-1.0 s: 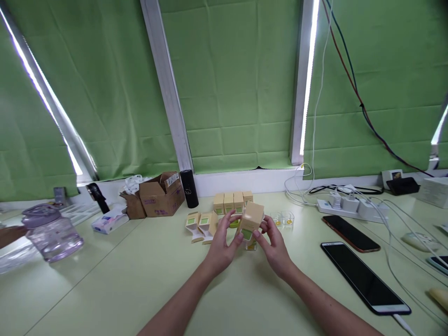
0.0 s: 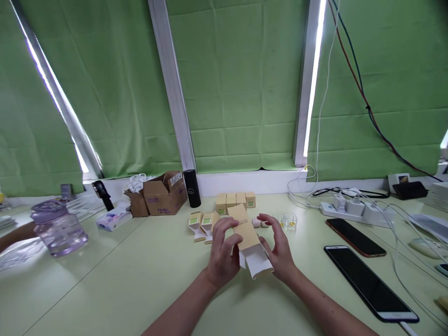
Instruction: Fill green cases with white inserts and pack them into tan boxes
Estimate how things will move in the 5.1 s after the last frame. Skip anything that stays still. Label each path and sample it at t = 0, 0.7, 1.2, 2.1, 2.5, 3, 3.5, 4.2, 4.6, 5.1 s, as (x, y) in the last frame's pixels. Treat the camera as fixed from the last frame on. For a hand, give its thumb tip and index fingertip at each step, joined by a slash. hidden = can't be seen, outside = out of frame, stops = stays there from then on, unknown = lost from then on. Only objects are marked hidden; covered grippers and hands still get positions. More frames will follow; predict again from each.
tan box with green label: (248, 240) (238, 218) (243, 224) (245, 229) (246, 231) (247, 232) (249, 228) (244, 227) stops
left hand: (241, 243)/(244, 242) (237, 230)/(227, 213) (237, 225)/(229, 218) (243, 233)/(242, 219) (244, 232)/(243, 220) (244, 233)/(243, 221) (247, 243)/(243, 216) (245, 237)/(239, 222) (243, 235)/(238, 223) (244, 232)/(241, 221)
right hand: (261, 235)/(260, 217) (260, 234)/(260, 217) (255, 240)/(248, 224) (254, 236)/(249, 220) (254, 236)/(250, 220) (253, 233)/(250, 221) (256, 231)/(253, 218) (254, 234)/(250, 221) (253, 238)/(249, 222) (252, 237)/(249, 222)

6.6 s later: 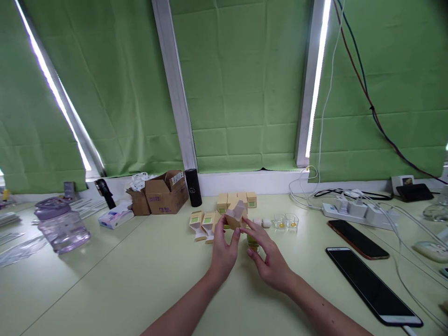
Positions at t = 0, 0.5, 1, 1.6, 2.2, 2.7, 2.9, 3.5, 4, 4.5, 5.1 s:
tan box with green label: (236, 217) (232, 221) (243, 238) (244, 239) (247, 241) (250, 246) (251, 248) (252, 249) stops
green and clear case: (253, 244) (253, 241) (261, 234) (261, 235) (261, 234) (267, 218) (259, 221) (257, 226) (253, 234) (252, 239) (250, 241)
left hand: (237, 228)/(229, 215) (232, 224)/(224, 215) (240, 241)/(237, 225) (238, 228)/(238, 229) (236, 239)/(239, 222) (239, 243)/(244, 225) stops
right hand: (250, 249)/(241, 228) (257, 245)/(249, 229) (267, 241)/(261, 229) (267, 240)/(261, 232) (268, 241)/(261, 231) (271, 221)/(273, 212) (264, 226)/(265, 214) (261, 232)/(259, 220) (259, 241)/(254, 230) (258, 236)/(254, 237) (254, 234)/(251, 238)

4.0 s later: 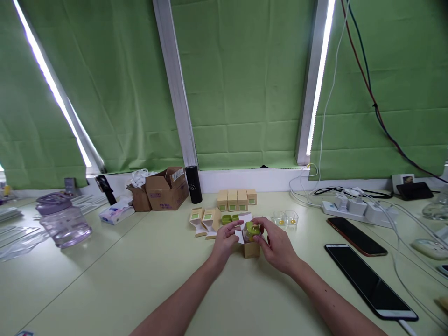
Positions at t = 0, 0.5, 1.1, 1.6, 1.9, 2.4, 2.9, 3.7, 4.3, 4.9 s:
left hand: (240, 240)/(245, 223) (240, 240)/(245, 223) (240, 240)/(245, 223) (241, 240)/(246, 223) (241, 240)/(246, 223) (240, 238)/(245, 223) (242, 233)/(245, 223) (251, 234)/(244, 226) stops
right hand: (258, 237)/(253, 226) (257, 232)/(253, 234) (253, 230)/(250, 234) (253, 233)/(248, 236) (253, 233)/(248, 236) (261, 223)/(260, 226) (260, 225)/(261, 225) (260, 229)/(260, 223) (254, 230)/(257, 225) (252, 232)/(256, 226)

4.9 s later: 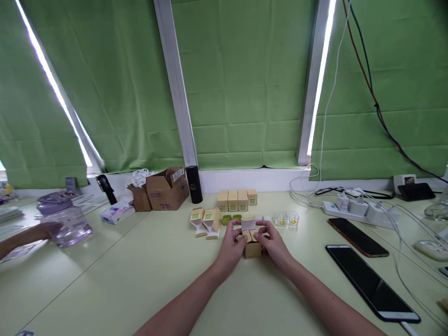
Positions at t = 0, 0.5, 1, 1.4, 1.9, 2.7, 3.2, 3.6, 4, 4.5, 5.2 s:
tan box with green label: (253, 245) (253, 245) (252, 245) (252, 245) (252, 245) (251, 244) (250, 241) (250, 241) (254, 236) (254, 236) (257, 217)
left hand: (252, 234)/(242, 226) (251, 235)/(244, 230) (252, 235)/(244, 232) (249, 236)/(244, 232) (248, 231)/(245, 230) (250, 239)/(246, 230) (245, 232)/(242, 227) (241, 233)/(240, 225) (238, 231)/(239, 226) (236, 235)/(238, 233) (238, 235)/(238, 234)
right hand: (253, 233)/(256, 226) (253, 232)/(256, 227) (259, 229)/(258, 223) (256, 235)/(254, 232) (256, 239)/(255, 239) (259, 244)/(258, 248) (263, 235)/(260, 228) (261, 243)/(255, 228) (266, 233)/(262, 225) (270, 245)/(263, 231) (263, 222)/(260, 210)

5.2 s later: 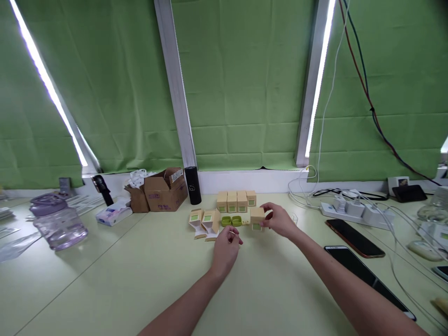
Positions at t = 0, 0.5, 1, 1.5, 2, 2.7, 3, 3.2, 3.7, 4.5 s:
tan box with green label: (257, 218) (256, 203) stops
green square case shell: (237, 220) (237, 220) (237, 220) (237, 220) (237, 220) (237, 220) (237, 220) (237, 220) (238, 220) (246, 227)
left hand: (238, 237)/(238, 236) (239, 239)/(240, 237) (239, 240)/(241, 237) (239, 240)/(242, 237) (238, 241)/(242, 238) (236, 238)/(240, 234) (234, 230)/(234, 222) (234, 228)/(234, 214) (235, 226)/(238, 214) (238, 235)/(242, 220)
right hand: (263, 224)/(259, 211) (260, 205)/(258, 196) (257, 204)/(258, 199) (256, 199)/(259, 197) (257, 199)/(259, 196) (254, 239)/(251, 235) (252, 241)/(251, 237) (250, 242)/(252, 237) (254, 246)/(250, 238) (253, 240)/(254, 228)

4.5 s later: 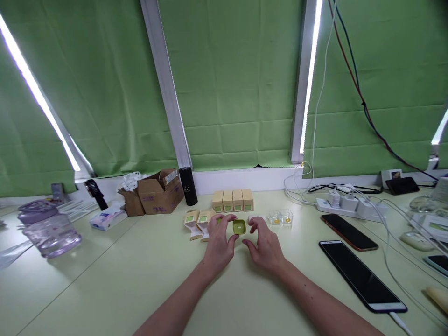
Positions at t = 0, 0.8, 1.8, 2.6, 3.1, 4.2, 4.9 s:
green square case shell: (239, 227) (242, 228) (243, 228) (231, 225) (230, 223) (236, 226) (239, 228)
small yellowish insert piece: (243, 221) (243, 221) (243, 221) (243, 221) (242, 223) (246, 228) (253, 224)
left hand: (233, 235)/(236, 219) (236, 236)/(239, 223) (237, 232)/(236, 219) (232, 233)/(231, 218) (232, 231)/(226, 219) (239, 233)/(232, 221) (242, 237)/(235, 223)
right hand: (248, 239)/(249, 227) (249, 236)/(247, 223) (247, 238)/(246, 223) (253, 234)/(247, 229) (249, 234)/(244, 233) (251, 230)/(244, 229) (256, 221)/(254, 225)

